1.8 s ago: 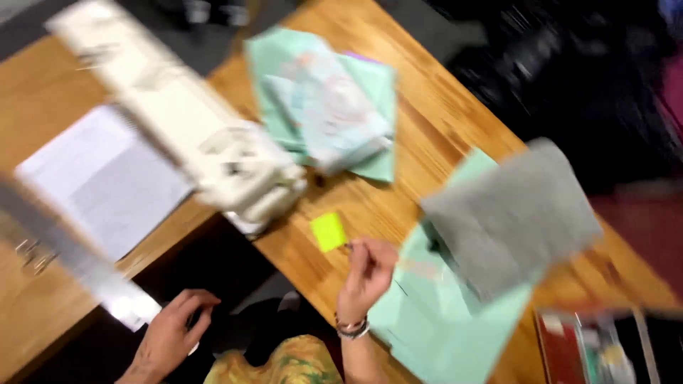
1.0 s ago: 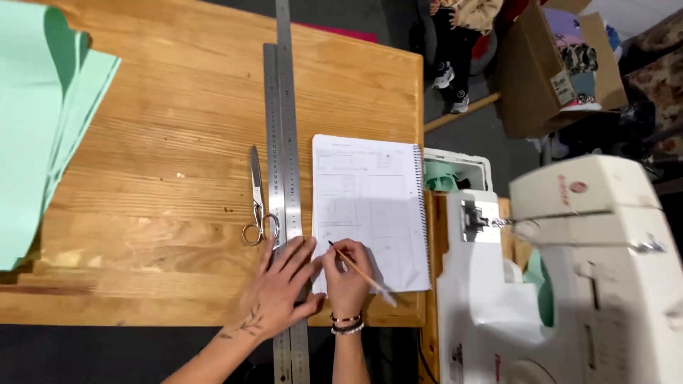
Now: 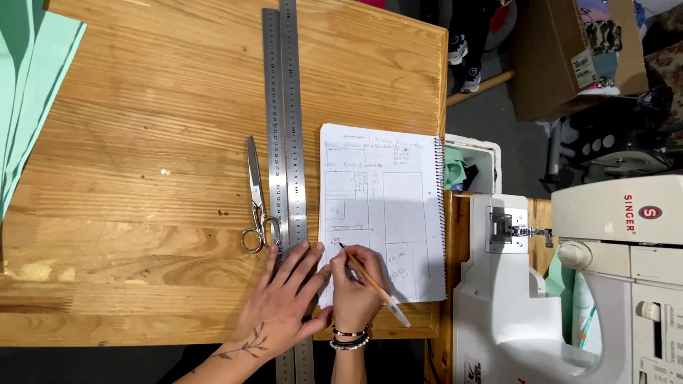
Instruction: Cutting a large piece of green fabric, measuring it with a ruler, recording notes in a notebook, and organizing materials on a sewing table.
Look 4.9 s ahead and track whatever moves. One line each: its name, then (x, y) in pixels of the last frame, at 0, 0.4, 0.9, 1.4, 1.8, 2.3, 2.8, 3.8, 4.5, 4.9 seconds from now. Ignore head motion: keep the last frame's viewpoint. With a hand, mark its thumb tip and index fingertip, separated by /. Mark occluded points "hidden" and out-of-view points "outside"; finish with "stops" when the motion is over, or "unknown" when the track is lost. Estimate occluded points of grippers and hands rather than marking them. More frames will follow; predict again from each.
orange pen: (374, 284) (381, 290) (374, 285) (379, 286) (372, 289) (376, 292) (388, 263) (382, 290) (375, 273) (375, 275)
right hand: (344, 253)/(345, 252) (346, 258)/(347, 255) (339, 258)/(341, 258) (343, 258)/(345, 256) (344, 259)/(344, 259) (349, 259)/(348, 259) (350, 250)/(353, 245) (350, 266)/(348, 263) (343, 246)/(342, 244) (344, 248)/(342, 246)

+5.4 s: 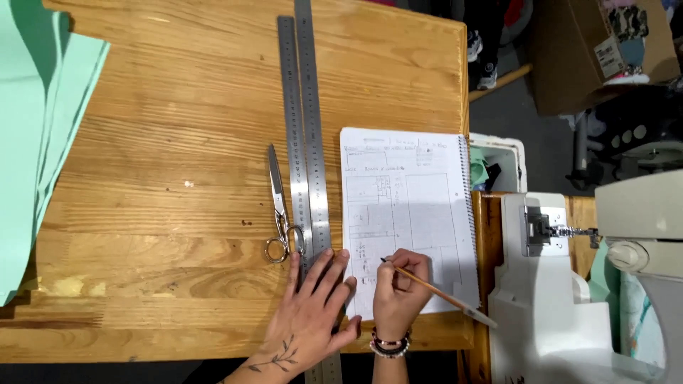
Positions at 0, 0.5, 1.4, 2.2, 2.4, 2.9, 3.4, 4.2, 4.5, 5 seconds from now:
orange pen: (438, 291) (402, 288) (412, 309) (419, 304) (449, 314) (481, 330) outside (219, 170) (200, 156) (200, 156)
stack of folded mint green fabric: (36, 133) (36, 133) (36, 133) (36, 133) (36, 133) (36, 133) (36, 133) (36, 133) (36, 133) outside
left hand: (358, 317)/(351, 281) (359, 316)/(349, 288) (360, 318)/(351, 280) (360, 317)/(352, 279) (362, 318)/(352, 279) (351, 318)/(350, 303) outside outside outside outside
right hand: (390, 264)/(393, 267) (368, 254)/(369, 253) (370, 276)/(369, 276) (375, 275)/(374, 271) (404, 275)/(407, 280) (410, 288)/(421, 285) outside (229, 232)/(247, 217) (54, 256)/(96, 247) (8, 262)/(10, 301)

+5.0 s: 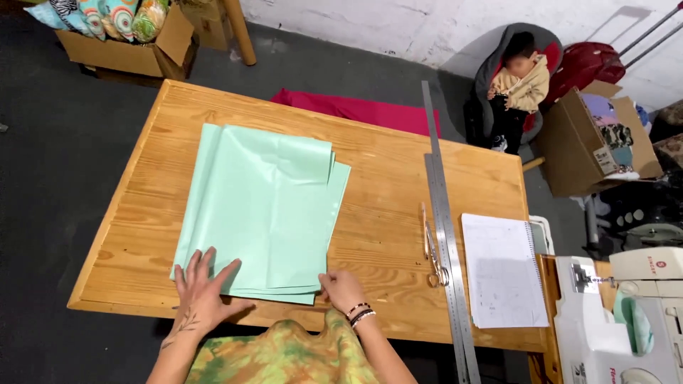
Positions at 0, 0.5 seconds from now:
left hand: (254, 305)/(239, 262) (225, 274)/(239, 242)
right hand: (321, 275)/(324, 294) (300, 270)/(301, 286)

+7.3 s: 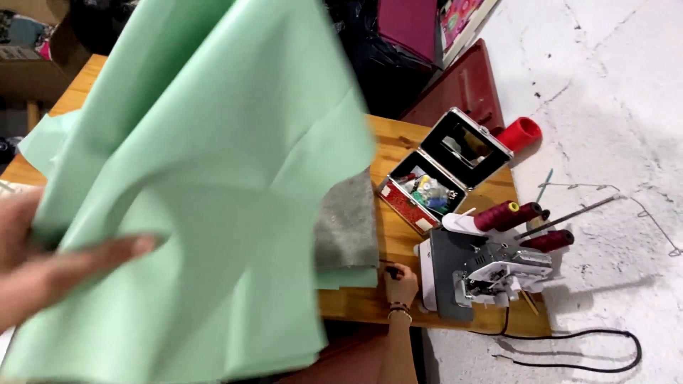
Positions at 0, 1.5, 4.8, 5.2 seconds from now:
stack of folded mint green fabric: (197, 192) (363, 101) hidden hidden
left hand: (173, 224)/(164, 193) (306, 143)/(299, 110) unknown
right hand: (389, 271)/(396, 266) (408, 188)/(406, 183) unknown

